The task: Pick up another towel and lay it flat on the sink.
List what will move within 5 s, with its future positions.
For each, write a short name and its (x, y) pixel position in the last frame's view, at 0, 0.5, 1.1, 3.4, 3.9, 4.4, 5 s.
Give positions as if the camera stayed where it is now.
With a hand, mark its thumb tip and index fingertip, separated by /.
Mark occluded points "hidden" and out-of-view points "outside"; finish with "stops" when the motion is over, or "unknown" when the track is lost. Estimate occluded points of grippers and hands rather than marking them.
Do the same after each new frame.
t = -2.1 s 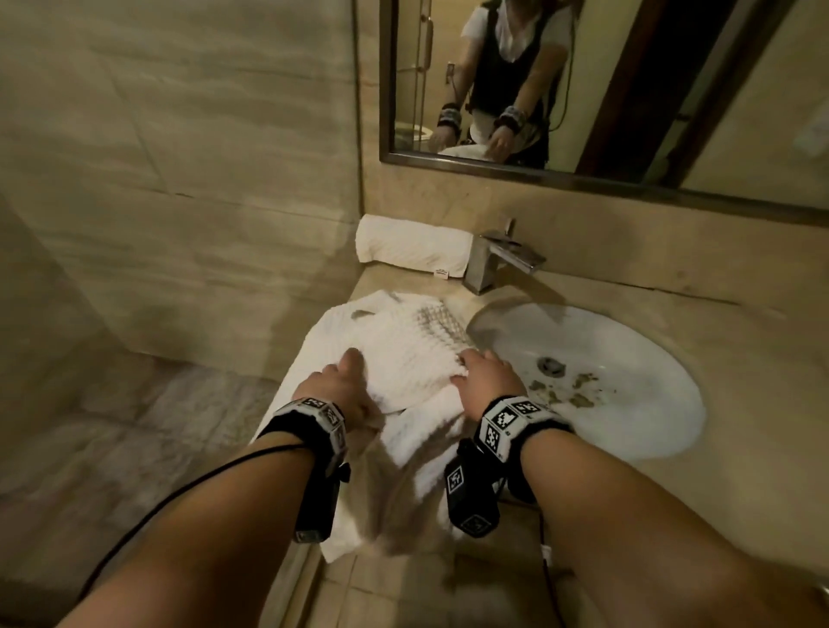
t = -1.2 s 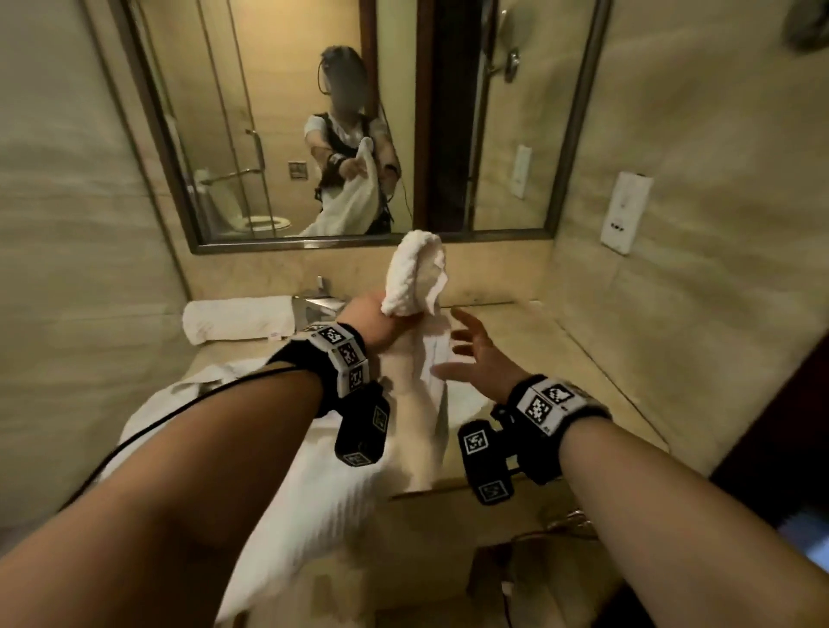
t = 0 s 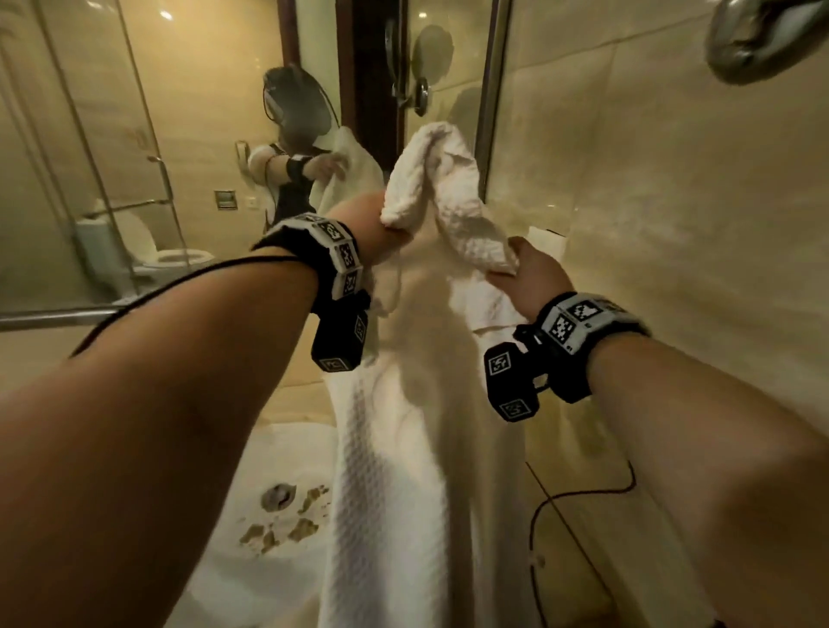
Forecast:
white textured towel: (421, 388) (408, 447) (408, 463) (417, 536) (413, 527) (404, 526) (398, 528)
left hand: (415, 228)/(402, 216) (356, 332)/(351, 313) (396, 410)/(396, 398) (430, 611)/(423, 572) (450, 606)/(442, 571) (448, 604)/(443, 574) (445, 622)/(441, 582)
right hand: (485, 272)/(501, 247) (473, 356)/(475, 352) (453, 417)/(465, 404) unknown

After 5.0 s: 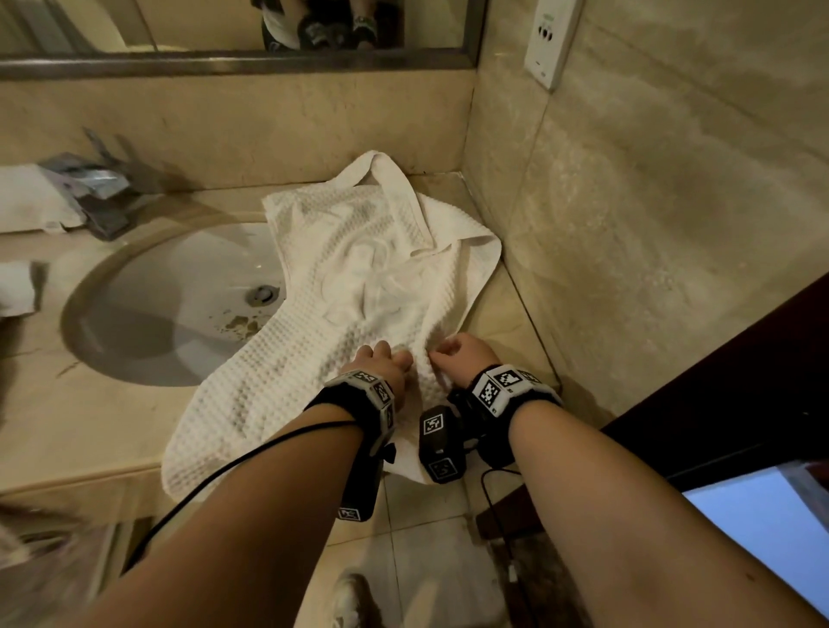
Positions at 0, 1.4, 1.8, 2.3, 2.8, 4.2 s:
white textured towel: (360, 317) (377, 327) (381, 326) (383, 317) (380, 302) (374, 306)
left hand: (398, 393)/(400, 365) (379, 381)/(374, 344) (326, 268)/(318, 264) (369, 233)/(355, 208) (328, 215)/(316, 201) (313, 208)/(292, 189)
right hand: (427, 350)/(440, 348) (469, 349)/(475, 331) (446, 270)/(452, 270) (406, 242)/(423, 226) (413, 191)/(413, 170) (367, 216)/(383, 197)

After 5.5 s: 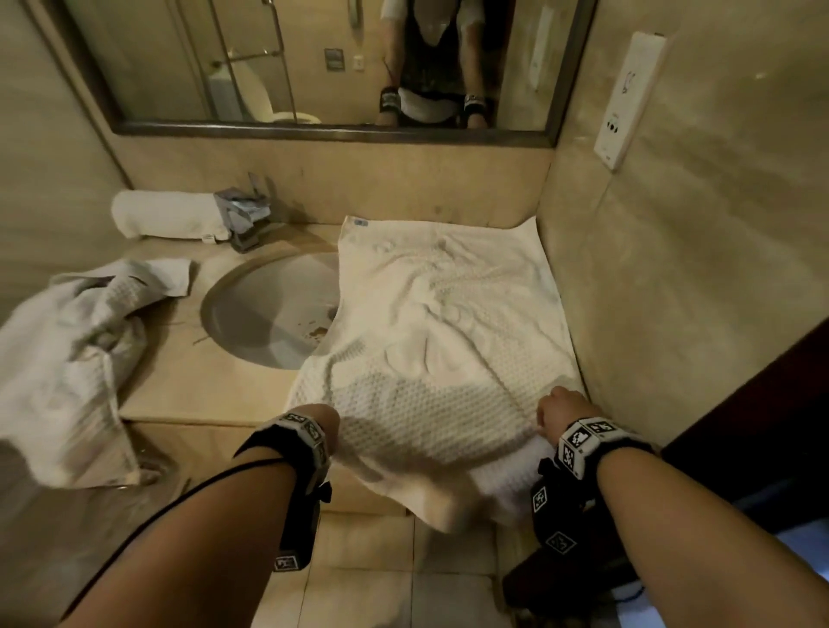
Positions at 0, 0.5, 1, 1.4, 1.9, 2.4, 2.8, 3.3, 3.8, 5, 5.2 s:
white textured towel: (440, 350) (443, 352) (442, 356) (433, 352) (436, 330) (430, 326) (435, 329) (436, 327) (432, 331) (446, 332) (437, 342)
left hand: (326, 442)/(318, 427) (331, 401)/(333, 385) (334, 406)/(331, 402) (348, 320)/(343, 304) (376, 241)/(373, 237) (363, 229)/(359, 228) (407, 238)/(366, 228) (416, 245)/(379, 227) (399, 242)/(356, 223) (447, 334)/(426, 303) (430, 374)/(410, 343)
right hand: (544, 413)/(543, 411) (567, 413)/(570, 396) (566, 409)/(568, 405) (493, 313)/(508, 290) (515, 248)/(519, 246) (511, 243)/(512, 243) (489, 242)/(507, 235) (456, 246)/(470, 236) (480, 240)/(509, 234) (453, 338)/(463, 313) (493, 358)/(504, 335)

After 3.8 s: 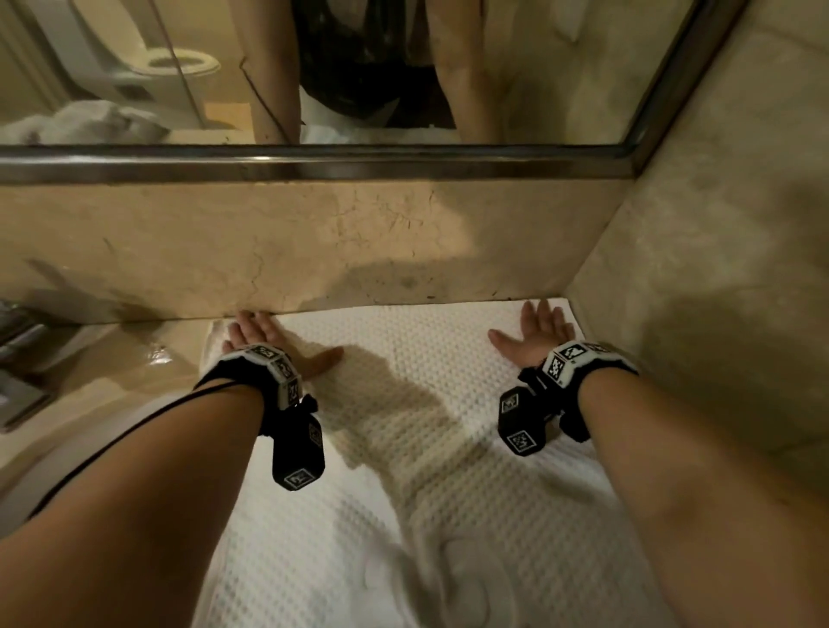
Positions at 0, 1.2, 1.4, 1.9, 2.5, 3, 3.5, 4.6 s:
white textured towel: (421, 524) (462, 609) outside outside outside outside outside outside
left hand: (343, 351)/(258, 312) outside/(413, 551) outside outside outside outside outside outside
right hand: (487, 332)/(527, 306) outside/(494, 572) outside/(581, 615) outside outside outside outside outside

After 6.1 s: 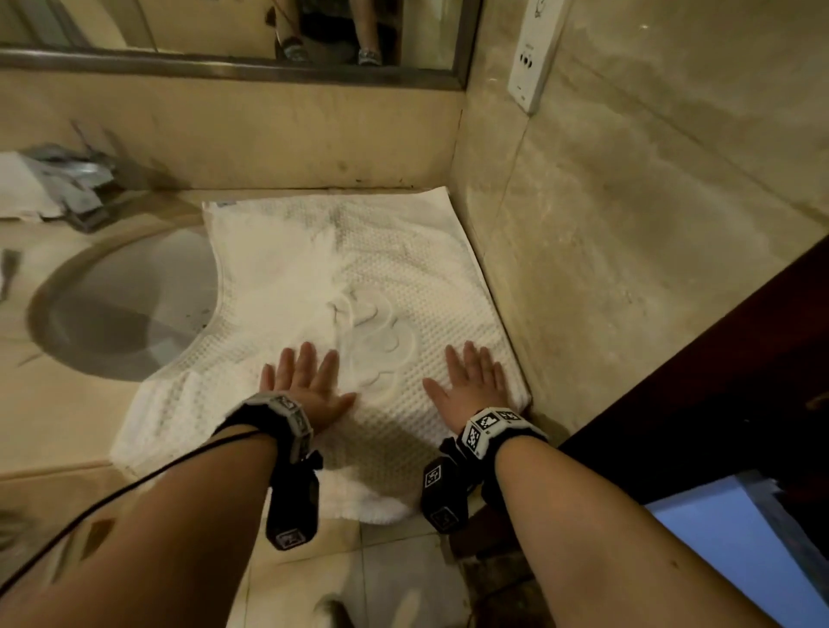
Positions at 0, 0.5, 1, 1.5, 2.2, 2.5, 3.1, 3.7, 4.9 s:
white textured towel: (356, 339) (349, 348) (344, 350) (335, 337) (315, 303) (322, 294) (325, 294) (338, 303) (346, 312)
left hand: (357, 390)/(335, 350) (287, 430)/(300, 375) (231, 460)/(232, 392) (135, 454)/(121, 398) (221, 201)/(222, 192) (237, 209)/(232, 201) (247, 188)/(239, 182) (259, 188)/(257, 188) (284, 207)/(261, 196)
right hand: (429, 381)/(453, 347) (482, 436)/(487, 415) (416, 410)/(423, 382) (351, 368)/(380, 336) (332, 210)/(351, 205) (367, 213)/(374, 209) (399, 210)/(410, 205) (440, 189)/(447, 181) (405, 211)/(426, 188)

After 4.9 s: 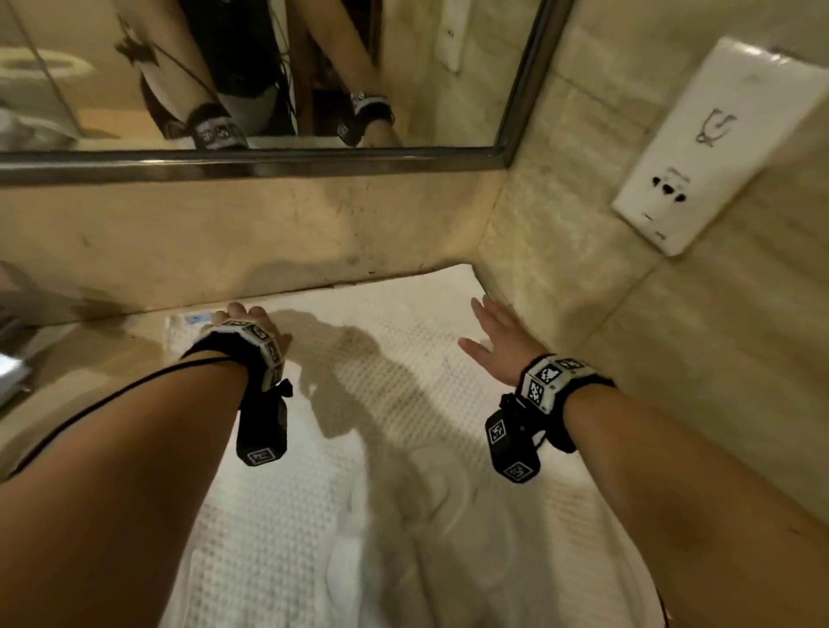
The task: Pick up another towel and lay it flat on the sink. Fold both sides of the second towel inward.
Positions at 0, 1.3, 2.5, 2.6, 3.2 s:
white textured towel: (402, 486) outside (379, 612) (404, 588) (454, 497)
left hand: (289, 335)/(250, 317) outside (312, 621)/(353, 570) (370, 581)/(404, 541) (403, 475)/(413, 448)
right hand: (462, 339)/(477, 299) outside outside outside (535, 535)/(526, 517)

